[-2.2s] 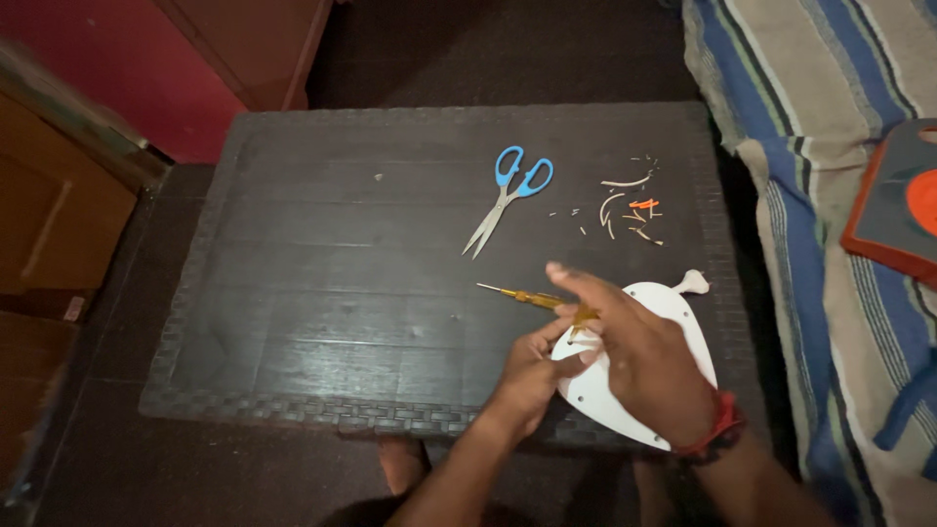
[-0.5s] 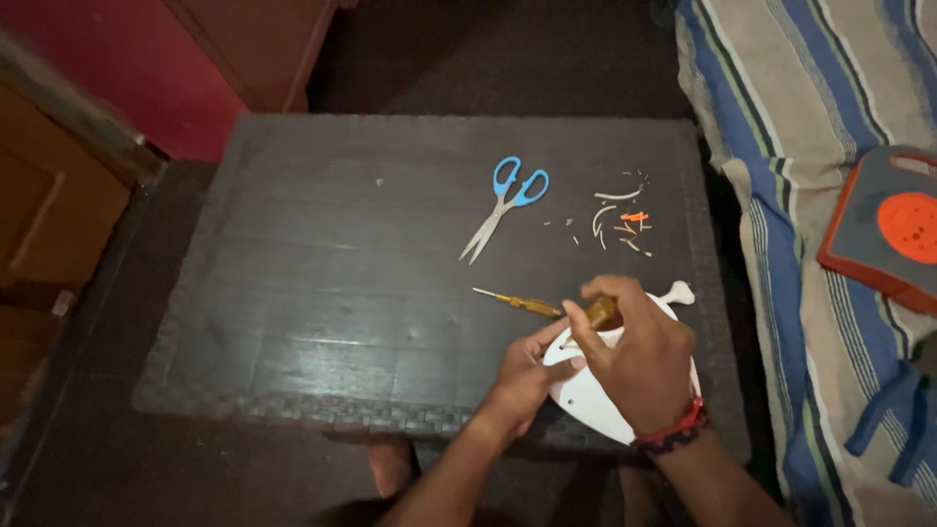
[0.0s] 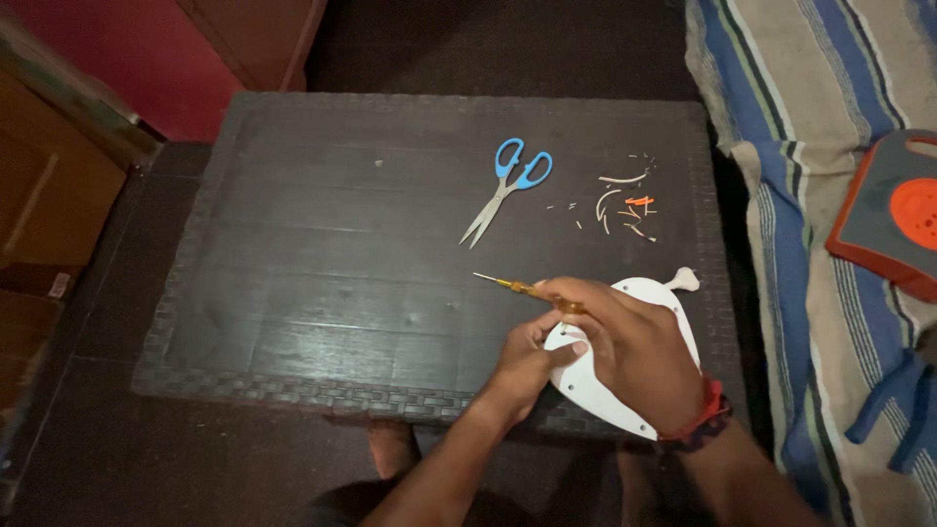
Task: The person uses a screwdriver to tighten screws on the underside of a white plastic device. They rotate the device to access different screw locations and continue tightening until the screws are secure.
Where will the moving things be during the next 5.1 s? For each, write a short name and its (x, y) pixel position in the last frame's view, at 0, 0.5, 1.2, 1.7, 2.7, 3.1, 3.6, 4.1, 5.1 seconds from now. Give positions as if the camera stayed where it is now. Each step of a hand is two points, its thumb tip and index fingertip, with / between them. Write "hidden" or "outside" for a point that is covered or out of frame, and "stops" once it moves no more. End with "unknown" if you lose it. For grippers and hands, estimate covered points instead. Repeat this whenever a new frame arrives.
white plastic extension cord reel: (618, 359) (614, 358) (513, 307) (457, 271) (463, 306) (471, 312) (517, 366) (527, 355) (554, 373)
large yellow screwdriver: (570, 310) (588, 297) (725, 253) (576, 197) (592, 301) (571, 364) (590, 320) (604, 304) (549, 312)
left hand: (583, 345)/(589, 315) (581, 349)/(579, 307) (445, 277)/(457, 245) (396, 266)/(398, 240) (406, 288)/(408, 263) (417, 294)/(420, 263) (498, 333)/(496, 318) (492, 309)/(503, 309) (545, 349)/(544, 320)
right hand: (568, 318)/(548, 280) (562, 295)/(583, 281) (716, 247)/(711, 226) (562, 205)/(576, 190) (558, 304)/(559, 303) (535, 357)/(532, 348) (559, 316)/(557, 319) (562, 299)/(560, 293) (525, 319)/(526, 304)

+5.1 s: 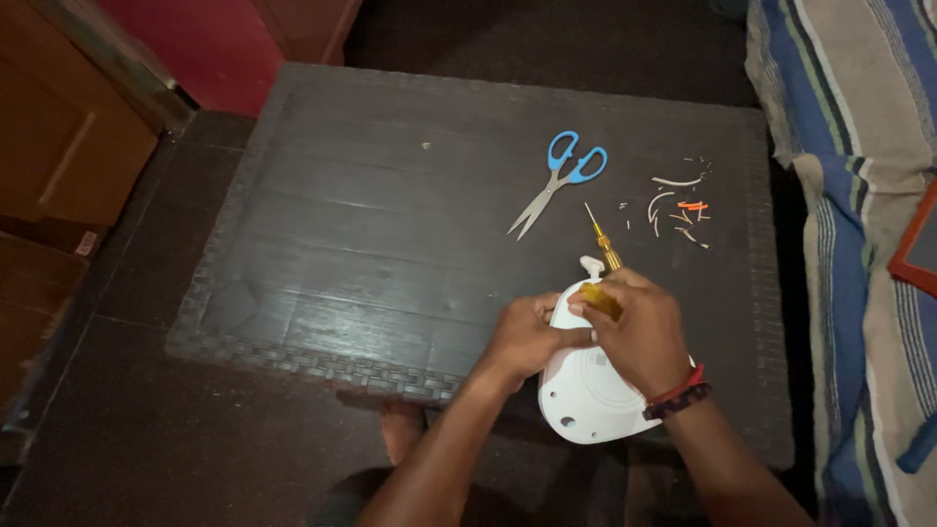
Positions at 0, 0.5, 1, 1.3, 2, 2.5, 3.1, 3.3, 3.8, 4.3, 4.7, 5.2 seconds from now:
white plastic extension cord reel: (600, 366) (598, 369) (606, 363) (609, 370) (609, 352) (610, 350) (615, 351) (614, 353) (614, 351) (616, 350) stops
large yellow screwdriver: (602, 303) (610, 303) (667, 273) (673, 291) (608, 298) (598, 302) (596, 306) (589, 305) (594, 312) (597, 308) (588, 308) (580, 292)
left hand: (592, 341)/(590, 311) (590, 343)/(586, 320) (583, 331)/(569, 316) (586, 340)/(565, 323) (591, 341)/(566, 320) (591, 340)/(567, 321) (585, 341)/(567, 321) (587, 341)/(568, 322) (583, 342)/(567, 321) (589, 336)/(570, 322) (585, 347)/(579, 327) (588, 341)/(582, 310)
right hand: (576, 308)/(578, 293) (581, 300)/(582, 284) (659, 265)/(637, 258) (669, 268)/(663, 244) (605, 295)/(628, 244) (596, 302)/(604, 259) (572, 316)/(613, 284) (570, 314)/(584, 270) (568, 312)/(605, 292) (599, 301)/(591, 273) (557, 316)/(577, 281) (563, 302)/(578, 276)

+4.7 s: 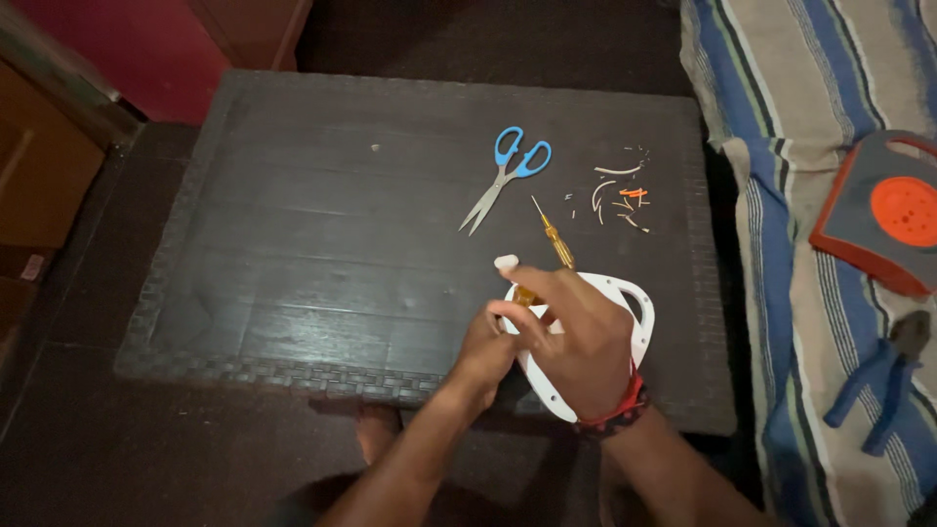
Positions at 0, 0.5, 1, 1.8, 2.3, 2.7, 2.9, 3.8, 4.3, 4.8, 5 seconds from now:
white plastic extension cord reel: (571, 340) (574, 340) (589, 337) (572, 345) (573, 345) (570, 342) (571, 341) (574, 341) (571, 345) (497, 296) (462, 258)
large yellow screwdriver: (524, 297) (517, 282) (520, 298) (531, 291) (528, 300) (529, 295) (530, 300) (525, 294) (569, 295) (671, 291) (655, 269)
left hand: (537, 336)/(532, 317) (540, 330)/(534, 300) (539, 315)/(543, 300) (541, 324)/(529, 308) (542, 326)/(527, 311) (541, 324)/(526, 307) (543, 325)/(527, 303) (540, 322)/(531, 305) (549, 324)/(532, 304) (449, 273)/(438, 250) (404, 250)/(404, 233)
right hand: (495, 307)/(512, 271) (502, 293)/(514, 267) (491, 302)/(498, 251) (510, 292)/(523, 274) (534, 299)/(508, 256) (518, 300)/(516, 279) (502, 300)/(540, 291) (506, 308)/(515, 285) (546, 283)/(582, 288) (700, 243)/(682, 257) (627, 256)/(629, 254)

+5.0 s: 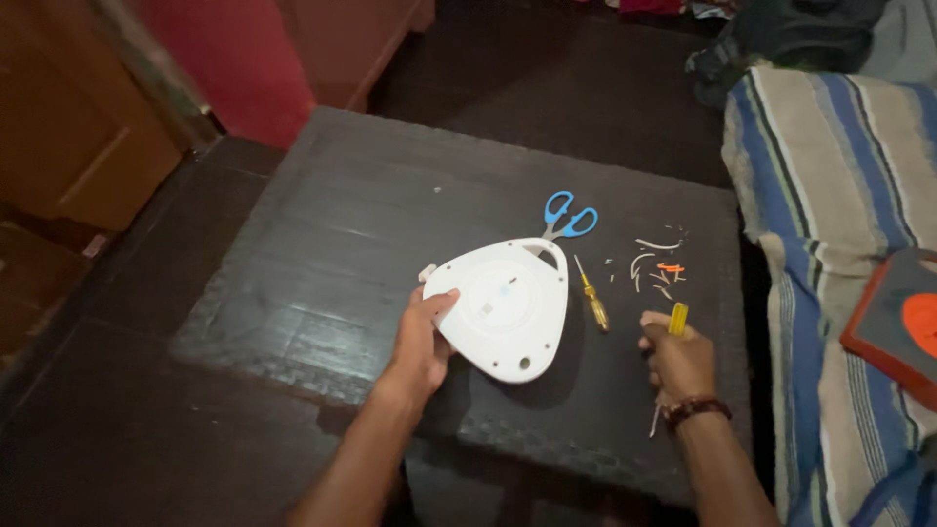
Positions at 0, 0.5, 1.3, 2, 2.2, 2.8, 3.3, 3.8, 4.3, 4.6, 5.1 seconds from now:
white plastic extension cord reel: (501, 306) (539, 351) (536, 353) (544, 363) (547, 372) (558, 376) (557, 387) stops
large yellow screwdriver: (675, 334) (627, 254) (645, 298) (594, 312) (575, 308) (587, 307) (588, 311) (580, 312) (575, 315) (572, 310) (563, 316)
left hand: (451, 293)/(448, 277) (502, 337)/(458, 315) (508, 318)/(491, 281) (534, 332)/(522, 325) (535, 335)/(522, 327) (549, 324)/(534, 334) (549, 333)/(532, 334) (544, 324)/(536, 317) (539, 327)/(535, 321) (547, 349)/(534, 327) (546, 353)/(543, 333)
right hand: (649, 319)/(651, 318) (613, 262)/(619, 254) (618, 311)/(614, 317) (557, 316)/(557, 318) (545, 317)/(545, 313) (550, 318)/(548, 314) (556, 328)/(552, 326) (552, 323)/(548, 323) (549, 328)/(549, 328) (554, 320)/(557, 310) (551, 326)/(555, 319)

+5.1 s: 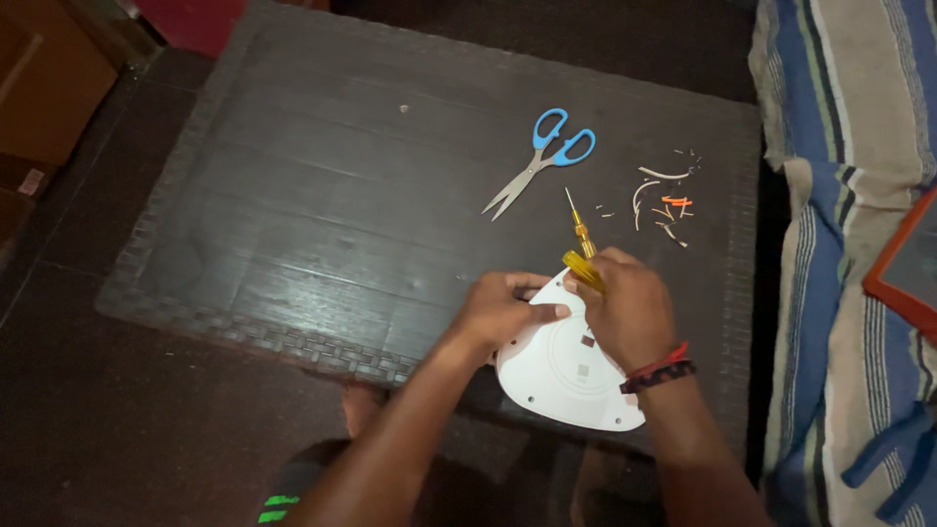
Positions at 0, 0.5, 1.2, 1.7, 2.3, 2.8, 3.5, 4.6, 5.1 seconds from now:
white plastic extension cord reel: (571, 354) (572, 358) (576, 359) (581, 362) (569, 355) (577, 364) (600, 359) (603, 364) (580, 328)
large yellow screwdriver: (586, 272) (586, 273) (603, 270) (610, 273) (618, 274) (615, 271) (635, 272) (655, 258) (665, 258)
left hand: (562, 315)/(558, 289) (567, 318)/(560, 291) (571, 318)/(561, 293) (562, 272)/(565, 248) (537, 259)/(538, 252) (578, 263)/(579, 251) (579, 310)/(563, 273) (613, 343)/(582, 300) (556, 312)/(542, 271)
right hand: (570, 285)/(575, 275) (568, 281)/(574, 271) (581, 269)/(591, 262) (591, 273)/(605, 268) (599, 272)/(613, 274) (591, 270)/(602, 254) (608, 280)/(608, 265) (634, 256)/(627, 240) (674, 225)/(644, 219)

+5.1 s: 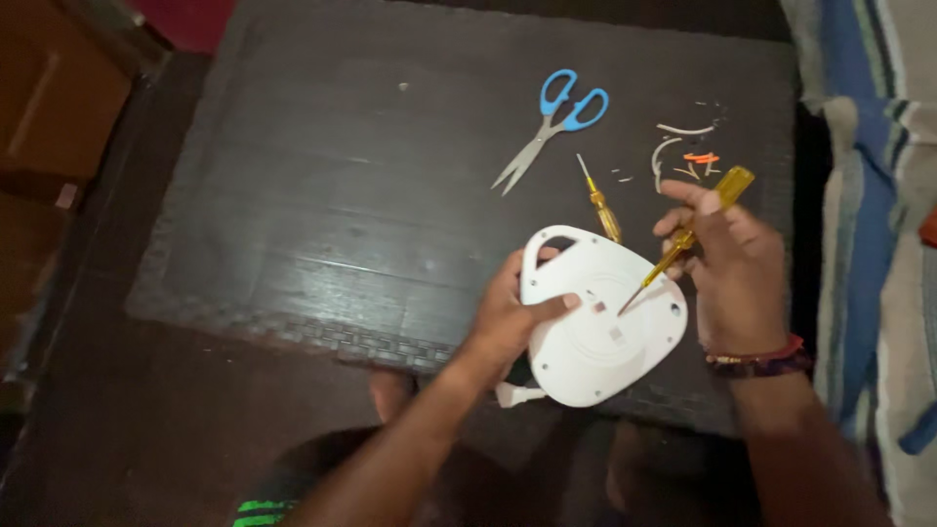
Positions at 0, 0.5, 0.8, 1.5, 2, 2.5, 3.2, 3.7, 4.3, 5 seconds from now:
large yellow screwdriver: (691, 234) (640, 240) (642, 233) (651, 232) (653, 237) (623, 244) (589, 266) (568, 267) (550, 290) (570, 279)
left hand: (573, 302)/(556, 257) (526, 278)/(545, 262) (523, 274)/(539, 269) (511, 260)/(536, 261) (521, 262)/(543, 255) (519, 264)/(533, 272) (509, 270)/(536, 272) (510, 269)/(534, 272) (511, 271)/(530, 276) (509, 265)/(525, 281)
right hand: (699, 197)/(665, 192) (629, 220)/(708, 158) (639, 227)/(706, 174) (651, 210)/(713, 165) (657, 216)/(714, 171) (614, 233)/(668, 178) (577, 260)/(610, 202) (563, 267)/(576, 217) (537, 291)/(560, 257) (564, 291)/(596, 254)

